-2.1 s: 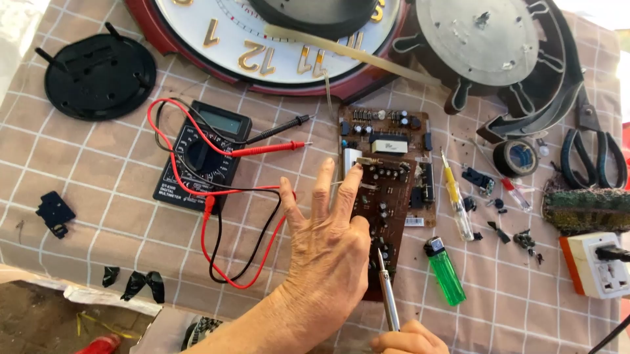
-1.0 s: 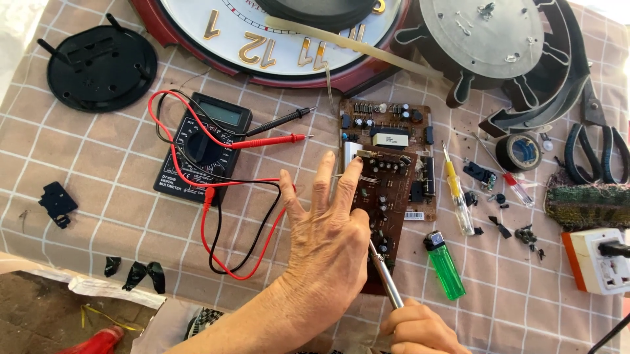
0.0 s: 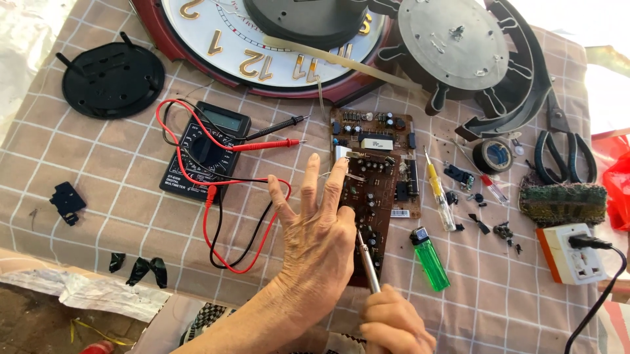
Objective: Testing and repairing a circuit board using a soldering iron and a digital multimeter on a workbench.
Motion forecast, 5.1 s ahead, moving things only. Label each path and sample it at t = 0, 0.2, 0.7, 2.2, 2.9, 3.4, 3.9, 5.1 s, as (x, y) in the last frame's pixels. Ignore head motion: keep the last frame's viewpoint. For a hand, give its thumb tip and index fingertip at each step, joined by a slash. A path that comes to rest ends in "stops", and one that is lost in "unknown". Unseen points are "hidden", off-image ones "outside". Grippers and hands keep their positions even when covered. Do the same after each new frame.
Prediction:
green-handled soldering iron: (375, 287) (393, 287) (382, 282) (384, 289) (394, 291) (391, 291) (386, 292) (463, 293)
left hand: (336, 227)/(343, 230) (332, 234)/(342, 231) (333, 235)/(344, 229) (337, 239)/(345, 233) (336, 242)/(345, 233) (335, 239)/(345, 232) (335, 242)/(344, 234) (324, 192)/(321, 178)
right hand: (370, 328)/(363, 328) (395, 331)/(392, 336) (381, 325)/(379, 328) (387, 320)/(374, 340) (405, 337)/(395, 336) (398, 334)/(388, 334) (396, 324)/(383, 337) (504, 333)/(492, 328)

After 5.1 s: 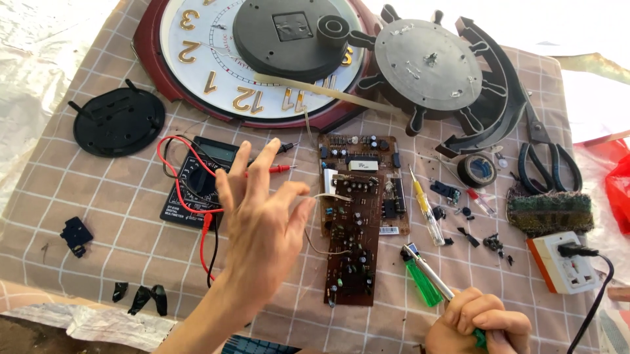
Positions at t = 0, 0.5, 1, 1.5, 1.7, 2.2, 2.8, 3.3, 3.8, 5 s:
green-handled soldering iron: (449, 296) (424, 256) (411, 245) (394, 239) (391, 235) (384, 232) (365, 229) (446, 297) (556, 293) (510, 247)
long dark brown circuit board: (353, 239) (358, 238) (355, 233) (354, 233) (355, 234) (354, 231) (348, 236) (360, 250) stops
left hand: (312, 207)/(307, 194) (335, 206)/(326, 209) (347, 195)/(331, 198) (352, 196)/(336, 197) (352, 198)/(338, 200) (350, 197)/(336, 200) (343, 197)/(330, 201) (348, 198)/(336, 204) (357, 203)/(340, 208) (337, 277)/(341, 287)
right hand: (489, 333)/(478, 328) (468, 284)/(449, 293) (445, 274)/(433, 279) (419, 271)/(407, 272) (414, 266)/(402, 268) (399, 261)/(387, 269) (356, 251)/(349, 268) (433, 288)/(425, 291) (626, 297)/(559, 265) (533, 259)/(496, 242)

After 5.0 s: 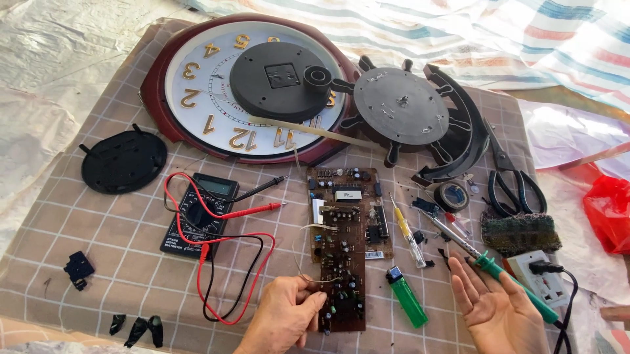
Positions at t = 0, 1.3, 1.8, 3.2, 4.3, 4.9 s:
long dark brown circuit board: (343, 268) (242, 261) (223, 252) (326, 265) (349, 271) (343, 263)
square light brown circuit board: (350, 206) (348, 213) (353, 214) (260, 92) stops
red and black test probes: (255, 200) (255, 200) (255, 200) (255, 200) (255, 200) (236, 204)
left hand: (324, 294)/(328, 304) (211, 307)/(224, 299) (193, 300)/(203, 296) (303, 287)/(309, 293) (322, 301)/(326, 296) (84, 296)/(103, 277)
right hand: (501, 273)/(469, 259) (377, 218)/(385, 206) (379, 209)/(386, 200) (337, 105)/(333, 96) (404, 306)/(415, 281) (256, 218)/(231, 182)

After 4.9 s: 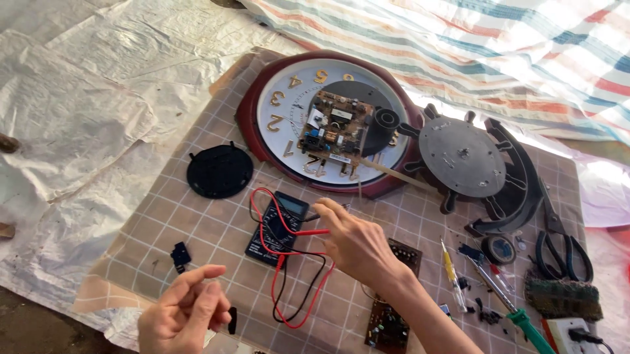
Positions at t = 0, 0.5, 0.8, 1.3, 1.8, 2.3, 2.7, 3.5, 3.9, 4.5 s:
black digital multimeter: (277, 229) (277, 229) (277, 229) (277, 229) (277, 229) (277, 229) (277, 229) (277, 229) (278, 248) (288, 263)
red and black test probes: (315, 224) (397, 219) outside outside outside outside outside (487, 304) (474, 307) (467, 308)
left hand: (215, 284)/(224, 270) (184, 277)/(193, 264) (245, 270)/(252, 254) outside/(438, 344) outside/(422, 348) outside outside (287, 260)/(271, 235) (300, 272)/(269, 227) (290, 266)/(271, 239)
right hand: (334, 240)/(318, 207) (409, 206)/(385, 188) outside outside outside outside outside (514, 312)/(503, 299) (499, 311)/(489, 298) (487, 310)/(477, 299)

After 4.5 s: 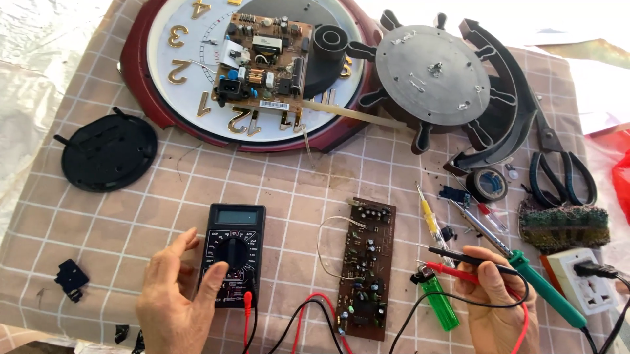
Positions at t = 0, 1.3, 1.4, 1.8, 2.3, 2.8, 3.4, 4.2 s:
red and black test probes: (460, 265) (442, 263) (444, 260) (421, 243) (419, 240) (418, 241) (416, 240) (413, 243)
left hand: (223, 264)/(193, 233) (193, 254)/(193, 240) stops
right hand: (485, 265)/(471, 251) (460, 259)/(450, 250) (460, 254)/(451, 245) (436, 236)/(428, 229) (430, 232)/(422, 225) (430, 230)/(423, 224) (428, 229)/(422, 224) (425, 235)/(420, 228)

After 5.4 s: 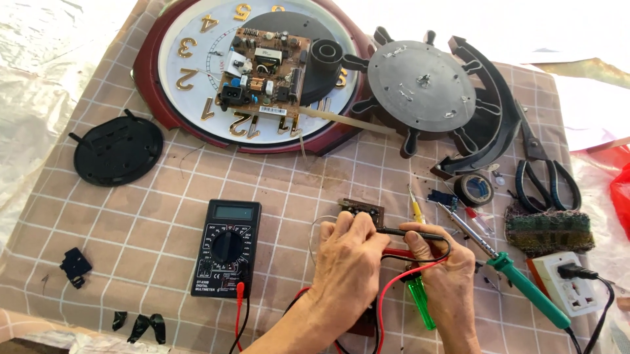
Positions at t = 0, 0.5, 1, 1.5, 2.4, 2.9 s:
left hand: (375, 246)/(380, 250) (379, 242)/(381, 252) (382, 241)/(382, 251) (377, 250)/(381, 253) (392, 221)/(394, 225) (259, 197)/(262, 180)

